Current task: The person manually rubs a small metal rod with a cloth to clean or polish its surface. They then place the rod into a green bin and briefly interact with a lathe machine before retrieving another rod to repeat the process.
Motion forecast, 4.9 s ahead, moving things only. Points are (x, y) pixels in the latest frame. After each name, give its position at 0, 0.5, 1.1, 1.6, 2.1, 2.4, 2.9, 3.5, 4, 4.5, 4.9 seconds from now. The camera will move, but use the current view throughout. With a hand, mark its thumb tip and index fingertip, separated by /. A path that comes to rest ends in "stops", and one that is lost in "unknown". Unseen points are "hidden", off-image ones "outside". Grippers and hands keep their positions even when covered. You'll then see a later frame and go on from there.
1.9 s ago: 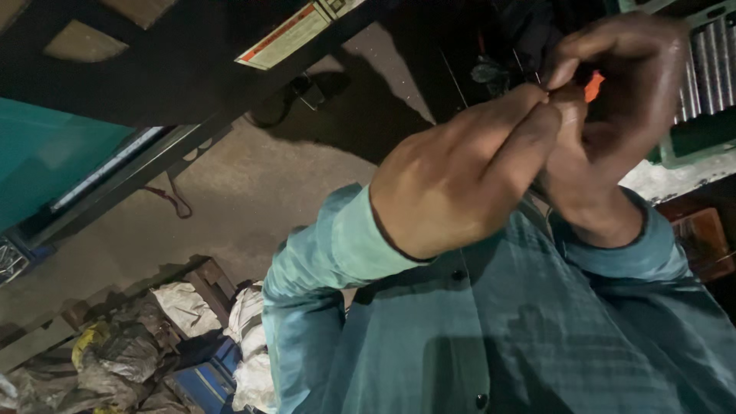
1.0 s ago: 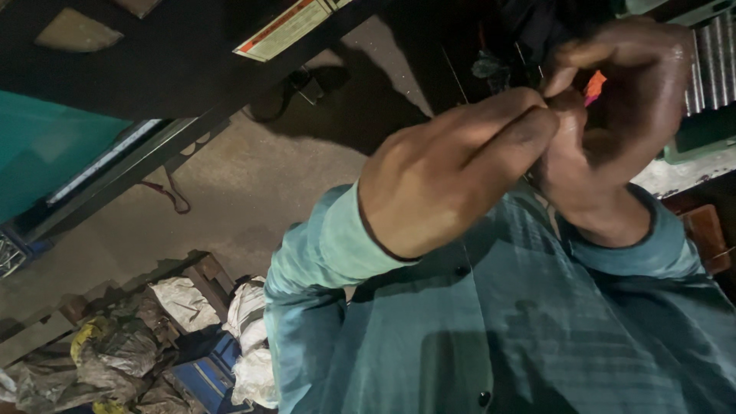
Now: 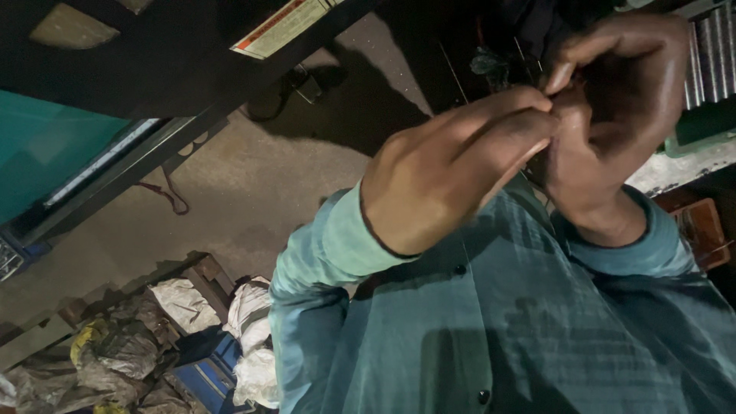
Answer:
left hand: (522, 149)/(535, 118) (506, 131)/(527, 98) (523, 140)/(535, 110) (534, 138)/(529, 111) (529, 141)/(535, 108) (532, 145)/(533, 111) (531, 140)/(521, 113) (542, 132)/(543, 100) (514, 122)/(545, 89) (524, 131)/(529, 96) (528, 142)/(522, 103)
right hand: (560, 85)/(584, 47) (557, 68)/(582, 39) (553, 80)/(584, 38) (563, 74)/(594, 47) (554, 85)/(585, 61) (558, 81)/(586, 62) (550, 97)/(581, 54) (566, 67)/(577, 57) (551, 57)/(575, 38) (543, 73)/(559, 48) (544, 71)/(556, 58)

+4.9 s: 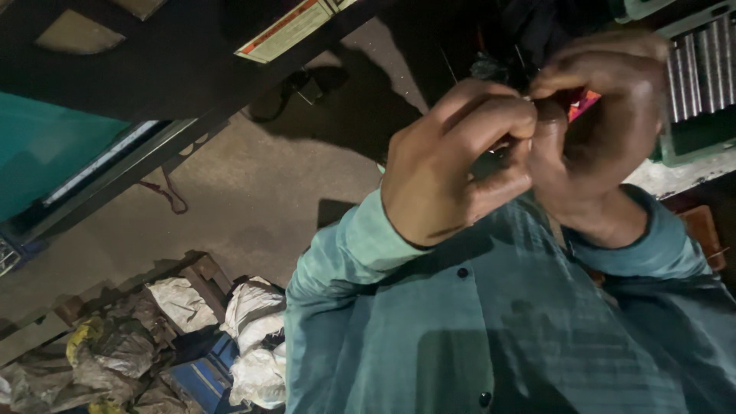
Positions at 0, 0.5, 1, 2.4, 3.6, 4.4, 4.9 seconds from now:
left hand: (527, 158)/(522, 121) (531, 164)/(531, 125) (536, 169)/(533, 144) (530, 168)/(528, 137) (520, 153)/(510, 132) (438, 119)/(419, 121) (459, 125)/(451, 107)
right hand: (544, 88)/(556, 76) (545, 107)/(557, 97) (552, 128)/(565, 107) (561, 96)/(561, 98) (550, 100)/(550, 90) (532, 59)/(546, 47) (521, 67)/(538, 46)

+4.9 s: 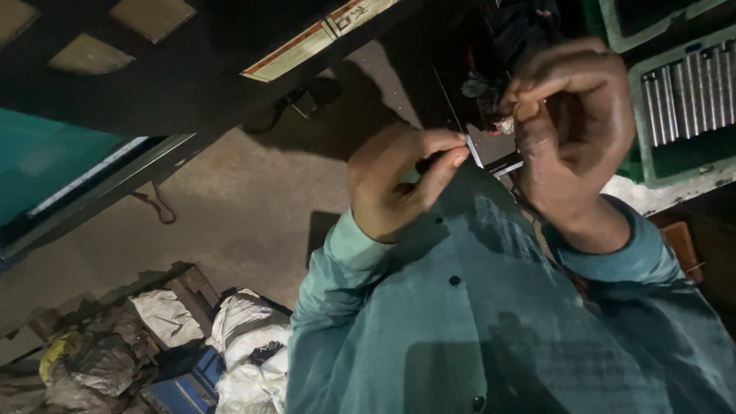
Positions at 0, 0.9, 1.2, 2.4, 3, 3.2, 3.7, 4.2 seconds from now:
left hand: (463, 153)/(456, 137) (514, 175)/(519, 146) (511, 174)/(512, 153) (508, 181)/(509, 158) (503, 179)/(500, 156) (495, 168)/(491, 151) (495, 154)/(488, 135) (494, 162)/(489, 133)
right hand: (524, 105)/(540, 86) (533, 167)/(534, 98) (522, 156)/(540, 106) (516, 139)/(529, 121) (523, 129)/(512, 112) (516, 111)/(517, 97) (503, 105)/(512, 94) (504, 99)/(513, 87)

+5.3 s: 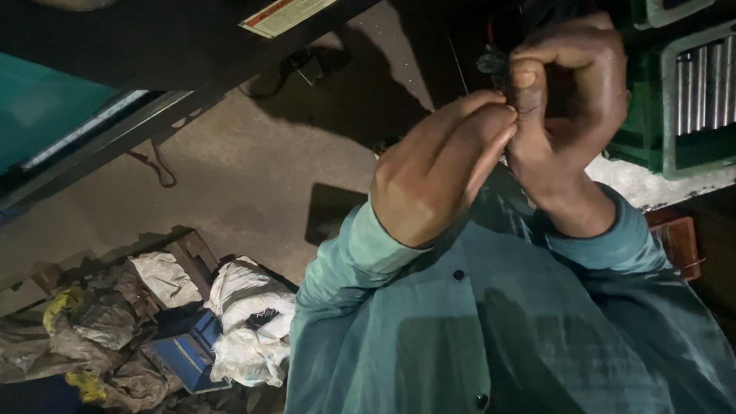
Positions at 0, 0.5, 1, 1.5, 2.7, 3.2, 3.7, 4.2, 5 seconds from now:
left hand: (512, 128)/(503, 107) (501, 136)/(496, 108) (503, 133)/(496, 107) (499, 132)/(489, 110) (496, 130)/(490, 108) (495, 134)/(490, 115) (498, 135)/(494, 111) (498, 134)/(492, 106) (494, 139)/(489, 118)
right hand: (518, 64)/(529, 57) (510, 71)/(521, 61) (512, 65)/(520, 60) (501, 72)/(510, 66) (507, 74)/(511, 67) (504, 77)/(511, 72) (507, 68)/(516, 63) (510, 70)/(515, 66) (502, 81)/(510, 78)

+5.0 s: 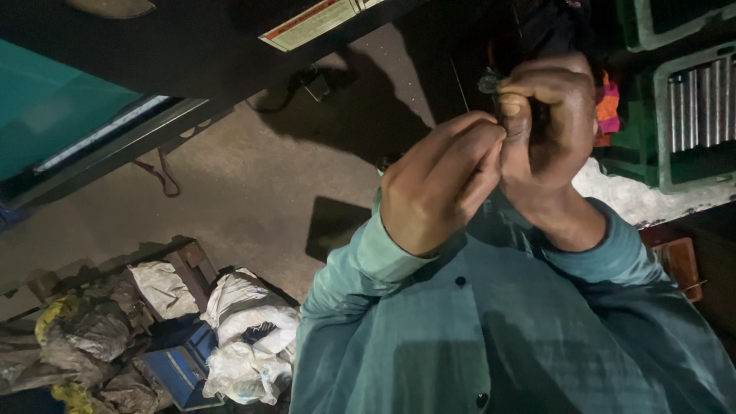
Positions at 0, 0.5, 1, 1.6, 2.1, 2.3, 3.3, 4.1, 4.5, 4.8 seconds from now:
left hand: (498, 145)/(494, 123) (500, 148)/(492, 125) (498, 149)/(493, 126) (492, 146)/(486, 123) (486, 142)/(480, 118) (485, 144)/(479, 119) (492, 141)/(486, 121) (496, 131)/(488, 109) (485, 133)/(479, 108) (489, 130)/(479, 107)
right hand: (505, 91)/(513, 89) (507, 95)/(515, 93) (505, 98)/(514, 93) (501, 96)/(508, 92) (497, 95)/(504, 87) (497, 92)/(503, 87) (506, 81)/(514, 82) (504, 73)/(514, 71) (496, 75)/(504, 74) (498, 71)/(509, 71)

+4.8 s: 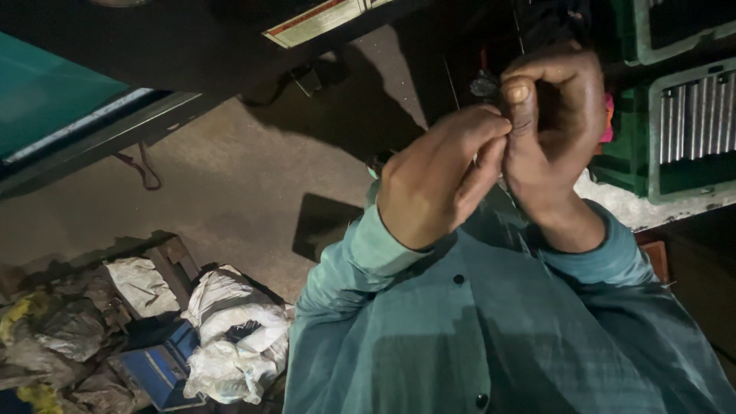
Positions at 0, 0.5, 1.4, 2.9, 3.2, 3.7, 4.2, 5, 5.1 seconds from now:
left hand: (502, 142)/(496, 120) (509, 137)/(502, 114) (504, 145)/(499, 124) (542, 180)/(544, 148) (553, 183)/(542, 152) (532, 183)/(519, 161) (519, 167)/(512, 154) (517, 169)/(534, 144) (516, 167)/(532, 146)
right hand: (512, 83)/(521, 83) (517, 76)/(528, 76) (513, 89)/(521, 88) (577, 119)/(577, 101) (543, 165)/(557, 116) (518, 157)/(538, 116) (519, 150)/(538, 124) (540, 145)/(541, 91) (543, 153)/(543, 90)

